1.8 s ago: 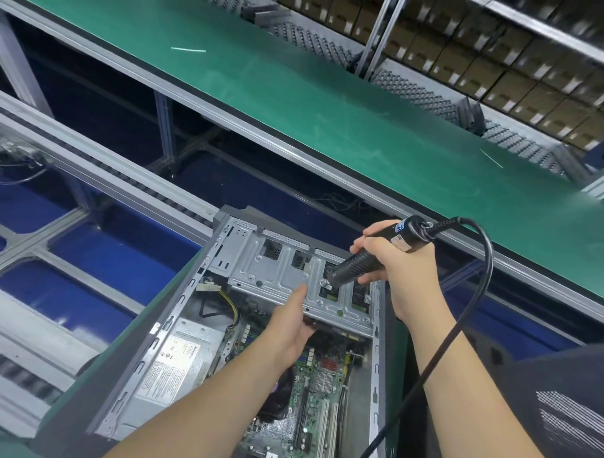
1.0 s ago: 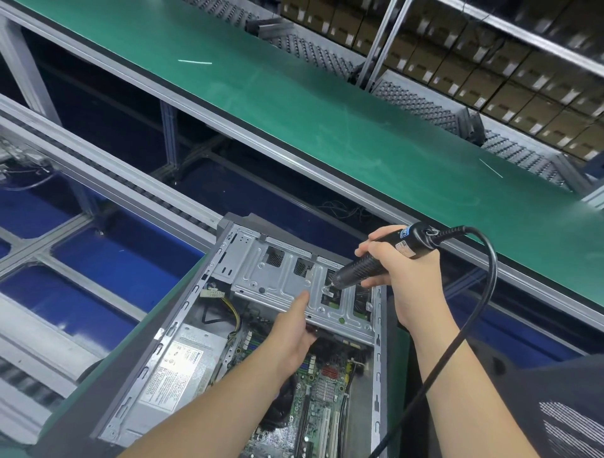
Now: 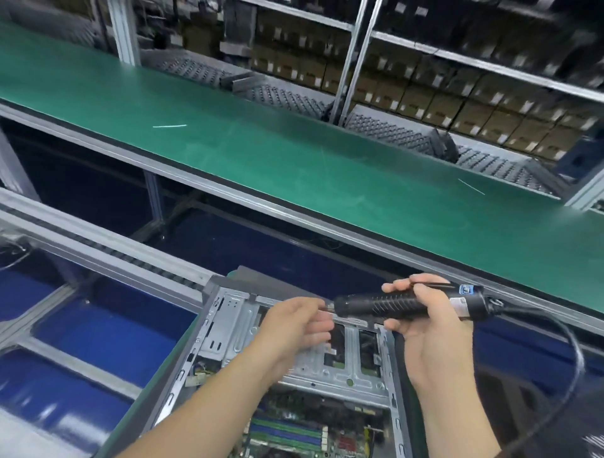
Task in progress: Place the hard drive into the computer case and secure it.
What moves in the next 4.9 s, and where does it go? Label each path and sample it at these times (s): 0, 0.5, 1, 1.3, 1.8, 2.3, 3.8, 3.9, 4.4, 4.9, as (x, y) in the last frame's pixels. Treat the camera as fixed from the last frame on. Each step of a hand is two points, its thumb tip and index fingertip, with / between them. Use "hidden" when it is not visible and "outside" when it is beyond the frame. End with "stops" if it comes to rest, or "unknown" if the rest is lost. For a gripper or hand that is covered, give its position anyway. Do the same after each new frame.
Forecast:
black corded electric screwdriver: (411, 304) (383, 320) (384, 326) (391, 327) (403, 327) (409, 328) (422, 329) (418, 326) (390, 297) (372, 286)
small silver screw: (321, 306) (303, 299) (302, 298) (309, 303) (318, 311) (320, 313) (337, 347) stops
left hand: (314, 304)/(323, 307) (294, 298)/(304, 297) (296, 292)/(298, 294) (301, 300)/(306, 299) (310, 306)/(315, 312) (313, 304)/(317, 318) (330, 343)/(332, 340) (331, 343)/(331, 340) (330, 344)/(328, 342) (329, 345)/(327, 344)
right hand: (415, 289)/(415, 278) (374, 304)/(374, 291) (371, 308)/(367, 309) (377, 310)/(376, 312) (393, 312)/(398, 312) (398, 309)/(397, 301) (402, 306)/(408, 312) (397, 304)/(404, 312) (366, 276)/(372, 286) (348, 267)/(352, 277)

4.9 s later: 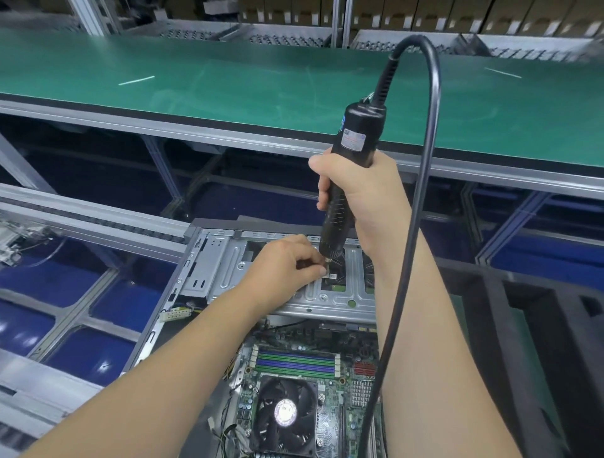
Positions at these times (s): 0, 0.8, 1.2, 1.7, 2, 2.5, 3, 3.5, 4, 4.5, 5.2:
black corded electric screwdriver: (349, 179) (348, 183) (342, 183) (346, 183) (342, 185) (339, 186) (336, 188) (335, 185) (575, 214) outside outside
left hand: (325, 269)/(323, 268) (288, 321)/(292, 330) (301, 275)/(331, 288) (309, 276)/(330, 280) (308, 280)/(328, 280) (307, 280)/(328, 280) (306, 281)/(327, 280) (305, 279)/(327, 282) (351, 329)/(351, 335) (443, 449)/(436, 437) outside/(436, 449)
right hand: (314, 161)/(322, 173) (313, 168)/(324, 175) (306, 166)/(316, 173) (308, 168)/(317, 174) (305, 171)/(313, 177) (308, 177)/(311, 191) (302, 185)/(307, 193) (301, 180)/(300, 174) (524, 175)/(516, 169) outside outside

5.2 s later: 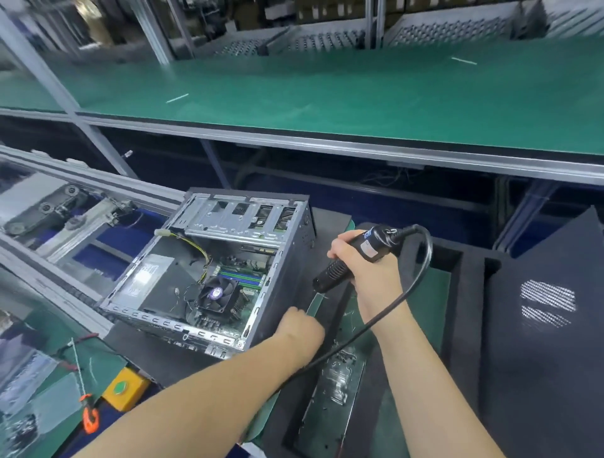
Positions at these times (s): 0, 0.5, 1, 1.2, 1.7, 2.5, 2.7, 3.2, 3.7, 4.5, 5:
black corded electric screwdriver: (356, 259) (271, 205) (236, 196) (248, 189) (255, 180) (247, 184) (250, 182) (241, 175) (231, 177) (229, 178) (223, 176)
small silver screw: hidden hidden (229, 217) (233, 211) (234, 207) (232, 216) (231, 211) (204, 208) (203, 211) stops
left hand: (304, 341)/(308, 334) (231, 236)/(231, 234) (223, 217)/(226, 217) (227, 211)/(231, 212) (231, 206)/(230, 210) (229, 213)/(234, 223) (226, 209)/(234, 213) (232, 237)/(245, 258) (243, 235)/(252, 245) (243, 235)/(246, 241) (244, 235)/(251, 241)
right hand: (335, 246)/(340, 243) (261, 188)/(268, 183) (238, 177)/(238, 175) (249, 168)/(254, 168) (257, 161)/(259, 161) (243, 168)/(250, 164) (247, 166)/(251, 162) (233, 161)/(237, 157) (222, 166)/(223, 167) (217, 180)/(216, 179) (208, 182)/(210, 171)

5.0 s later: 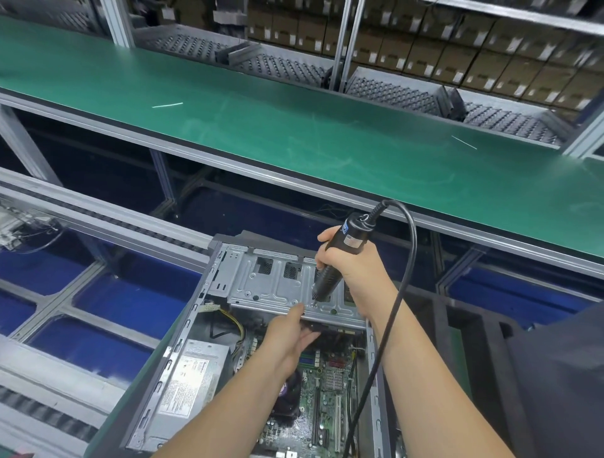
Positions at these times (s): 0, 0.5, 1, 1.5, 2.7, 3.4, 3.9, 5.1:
black corded electric screwdriver: (342, 255) (413, 245) (520, 364) (504, 387) (457, 326) (478, 286) (474, 283) (425, 273)
small silver screw: hidden hidden hidden hidden (338, 309) (352, 286) (353, 281) (370, 308)
left hand: (305, 305)/(309, 311) (311, 307)/(318, 352) (397, 391)/(392, 388) (374, 448)/(367, 438) (330, 311)/(340, 312) (349, 281)/(353, 287) (347, 279)/(358, 283) (346, 307)/(341, 327)
right hand: (320, 260)/(318, 244) (385, 234)/(394, 226) (501, 348)/(512, 347) (484, 368)/(499, 370) (446, 298)/(460, 297) (462, 261)/(478, 257) (460, 259)/(474, 256) (402, 262)/(410, 256)

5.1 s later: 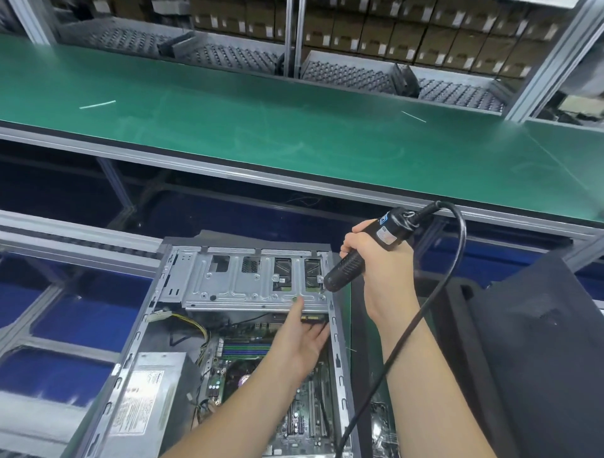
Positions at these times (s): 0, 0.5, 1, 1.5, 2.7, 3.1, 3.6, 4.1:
black corded electric screwdriver: (369, 249) (359, 249) (352, 248) (341, 245) (348, 248) (344, 243) (323, 244) (264, 265)
left hand: (306, 294)/(307, 314) (299, 296)/(305, 315) (298, 297)/(300, 318) (298, 297)/(301, 315) (292, 298)/(299, 315) (273, 301)/(278, 313) (268, 304)/(291, 328) (244, 258)/(269, 270)
right hand: (346, 241)/(353, 235) (334, 242)/(340, 235) (328, 242)/(332, 234) (316, 242)/(317, 237) (321, 245)/(327, 232) (320, 237)/(325, 223) (299, 233)/(305, 220) (229, 267)/(242, 247)

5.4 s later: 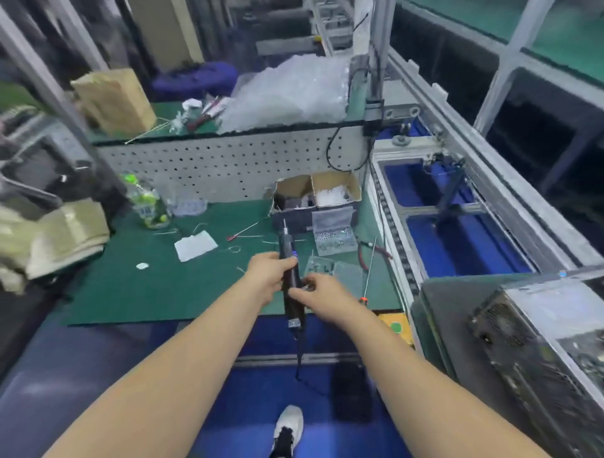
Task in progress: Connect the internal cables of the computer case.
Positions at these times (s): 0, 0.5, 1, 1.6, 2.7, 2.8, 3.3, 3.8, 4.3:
black corded electric screwdriver: (292, 280) (284, 262) (285, 259) hidden hidden hidden hidden hidden hidden
left hand: (298, 264)/(292, 262) (293, 257)/(290, 260) (321, 224)/(324, 222) outside outside outside outside outside outside
right hand: (289, 289)/(297, 292) (294, 263)/(293, 267) (328, 239)/(322, 239) outside outside outside outside outside outside

